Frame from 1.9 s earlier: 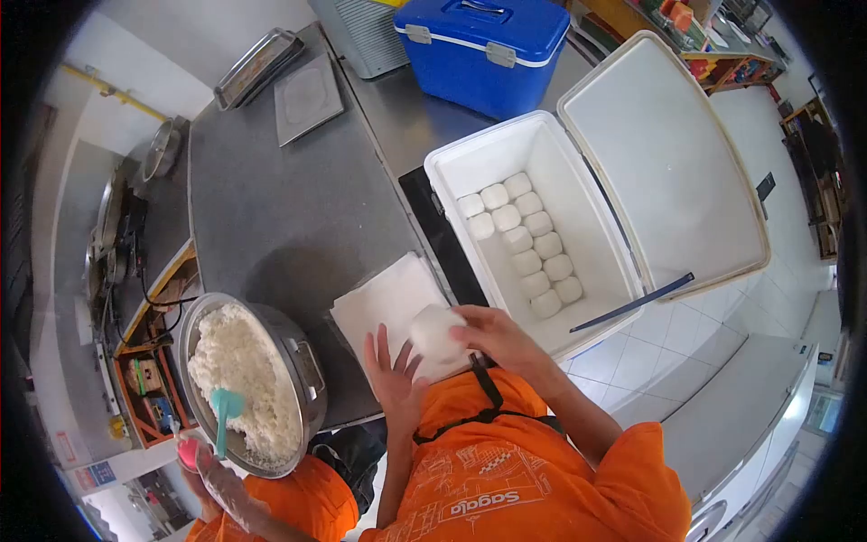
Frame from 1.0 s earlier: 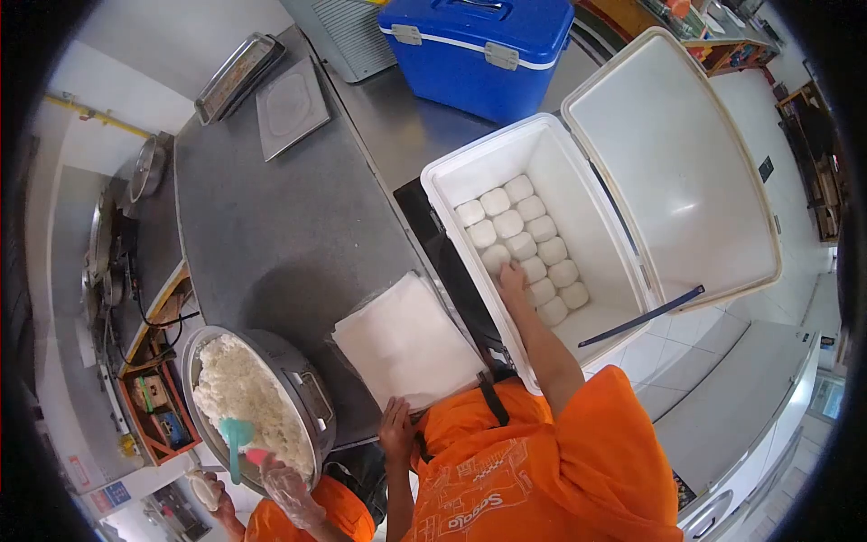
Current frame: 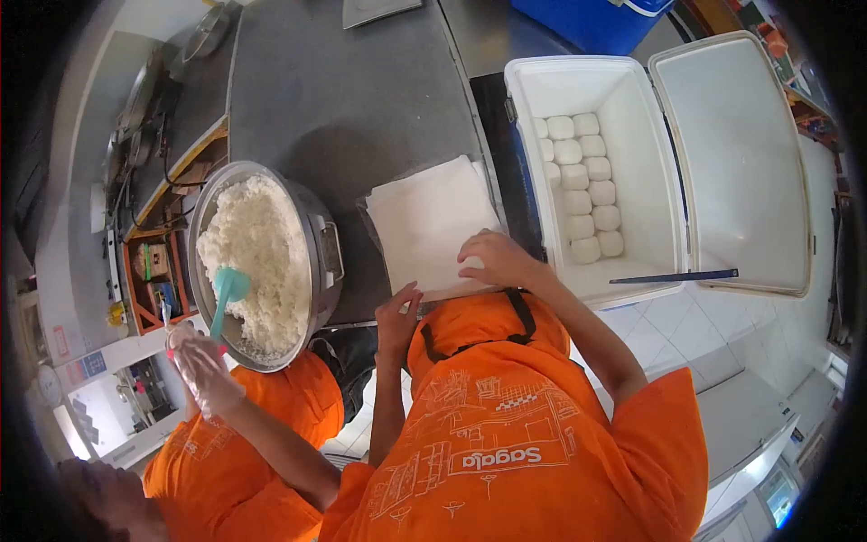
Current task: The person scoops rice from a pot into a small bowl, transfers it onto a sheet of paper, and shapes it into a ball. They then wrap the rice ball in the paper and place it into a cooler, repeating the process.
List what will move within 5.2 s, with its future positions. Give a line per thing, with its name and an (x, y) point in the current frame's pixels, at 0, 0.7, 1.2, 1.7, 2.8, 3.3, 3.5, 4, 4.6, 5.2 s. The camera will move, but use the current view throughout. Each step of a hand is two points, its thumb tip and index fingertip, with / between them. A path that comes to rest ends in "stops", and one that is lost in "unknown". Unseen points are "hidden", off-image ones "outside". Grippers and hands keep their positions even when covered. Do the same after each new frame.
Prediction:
left hand: (420, 295)/(415, 284) (423, 294)/(417, 285) (414, 300)/(411, 289) (412, 305)/(413, 295) (399, 274)/(398, 266) (449, 288)/(440, 262) (451, 285)/(442, 258) (451, 288)/(445, 264) (424, 273)/(409, 255) (421, 274)/(415, 260)
right hand: (463, 270)/(465, 259) (456, 277)/(457, 275) (482, 268)/(482, 269) (480, 271)/(483, 273) (469, 227)/(479, 229) (475, 210)/(478, 181) (452, 190)/(447, 171) (445, 262)/(443, 261) (459, 246)/(451, 233) (463, 252)/(454, 238)

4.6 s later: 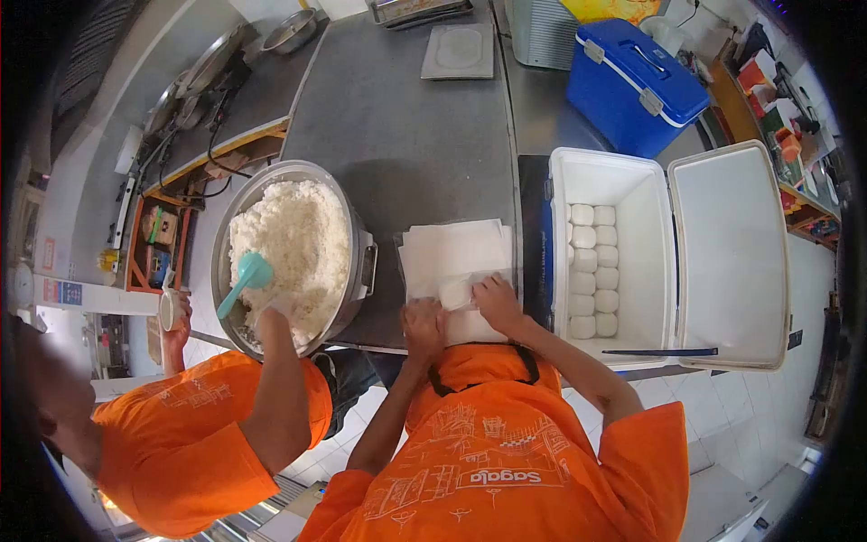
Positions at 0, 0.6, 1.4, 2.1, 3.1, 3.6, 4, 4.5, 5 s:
paper-wrapped rice ball: (457, 293) (459, 294) (461, 298) (465, 284) (583, 276) (561, 276) (565, 276) stops
white wrapping paper sheet: (455, 256) (455, 256) (455, 256) (455, 256) (455, 256) (455, 256) (455, 256) (458, 273) (457, 263)
left hand: (443, 313)/(433, 293) (440, 313)/(439, 299) (445, 297)/(445, 277) (448, 290)/(444, 273) (444, 345)/(446, 318) (436, 342)/(441, 335) (431, 333)/(431, 323) (433, 332)/(431, 321) (462, 301)/(470, 289)
right hand: (479, 296)/(475, 283) (483, 301)/(478, 287) (475, 295)/(466, 289) (453, 301)/(466, 269) (581, 271)/(583, 269) (557, 284)/(549, 287) (576, 234)/(579, 231) (466, 324)/(467, 321) (467, 329)/(470, 326)

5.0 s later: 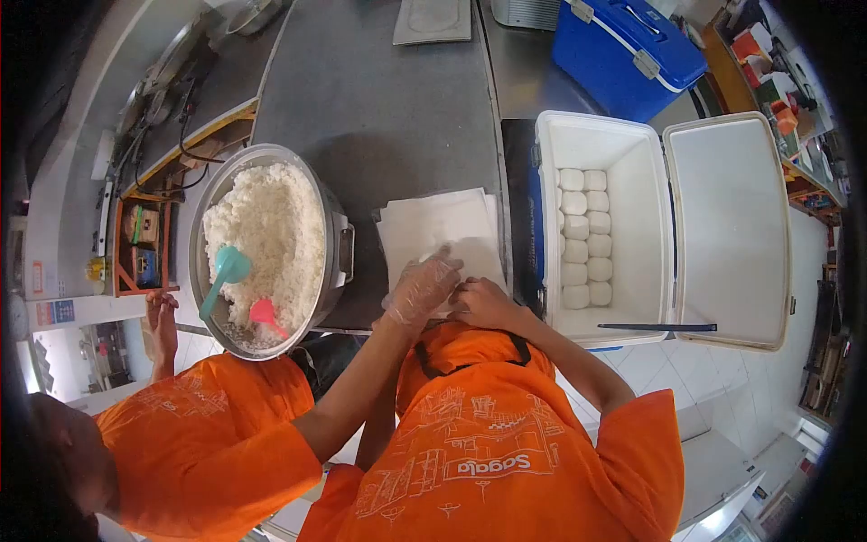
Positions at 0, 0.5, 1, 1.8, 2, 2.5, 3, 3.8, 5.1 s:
paper-wrapped rice ball: hidden (435, 268) (435, 268) (435, 268) (435, 268) (430, 268) (433, 273) (436, 273) (505, 279)
left hand: (447, 280)/(455, 266) (408, 289)/(409, 285) (416, 296)/(413, 294) (445, 308)/(441, 281) (445, 306)/(443, 280) (444, 310)/(439, 286) (410, 271)/(403, 257) (416, 276)/(417, 260) (477, 283)/(469, 232)
right hand: (455, 309)/(457, 305) (473, 261)/(474, 262) (477, 287)/(477, 282) (477, 223)/(481, 201) (462, 212)/(459, 197) (450, 291)/(447, 285) (456, 259)/(456, 250) (451, 259)/(450, 252) (484, 306)/(477, 258)

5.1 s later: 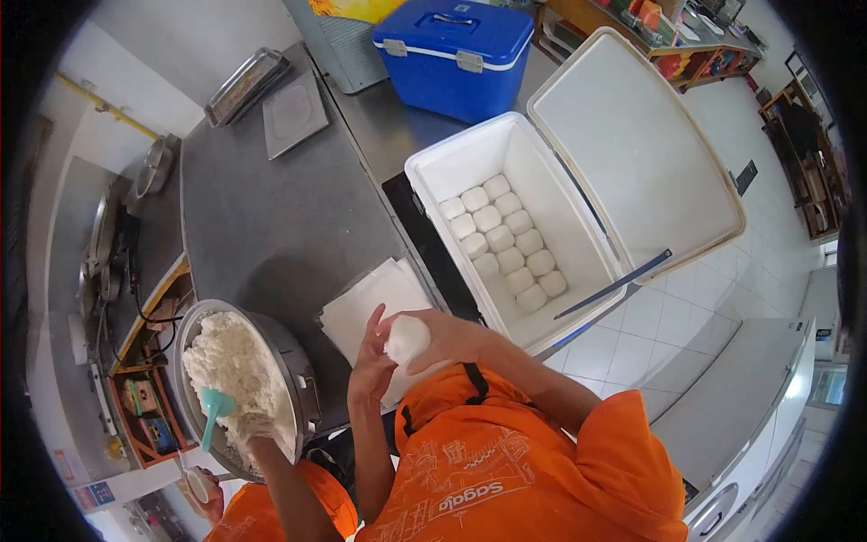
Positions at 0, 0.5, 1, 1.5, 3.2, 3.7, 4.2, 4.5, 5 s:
paper-wrapped rice ball: (406, 339) (494, 287) (494, 287) hidden hidden hidden hidden hidden hidden
white wrapping paper sheet: (373, 309) (373, 309) (373, 309) (373, 309) (373, 309) (373, 309) (373, 309) (379, 335) (376, 336)
left hand: (401, 347)/(381, 305) (415, 375)/(386, 349) (402, 395)/(391, 373) (390, 384)/(388, 378) unknown
right hand: (408, 365)/(387, 327) (492, 278)/(497, 274) (494, 285)/(493, 288) (468, 237)/(473, 235) unknown

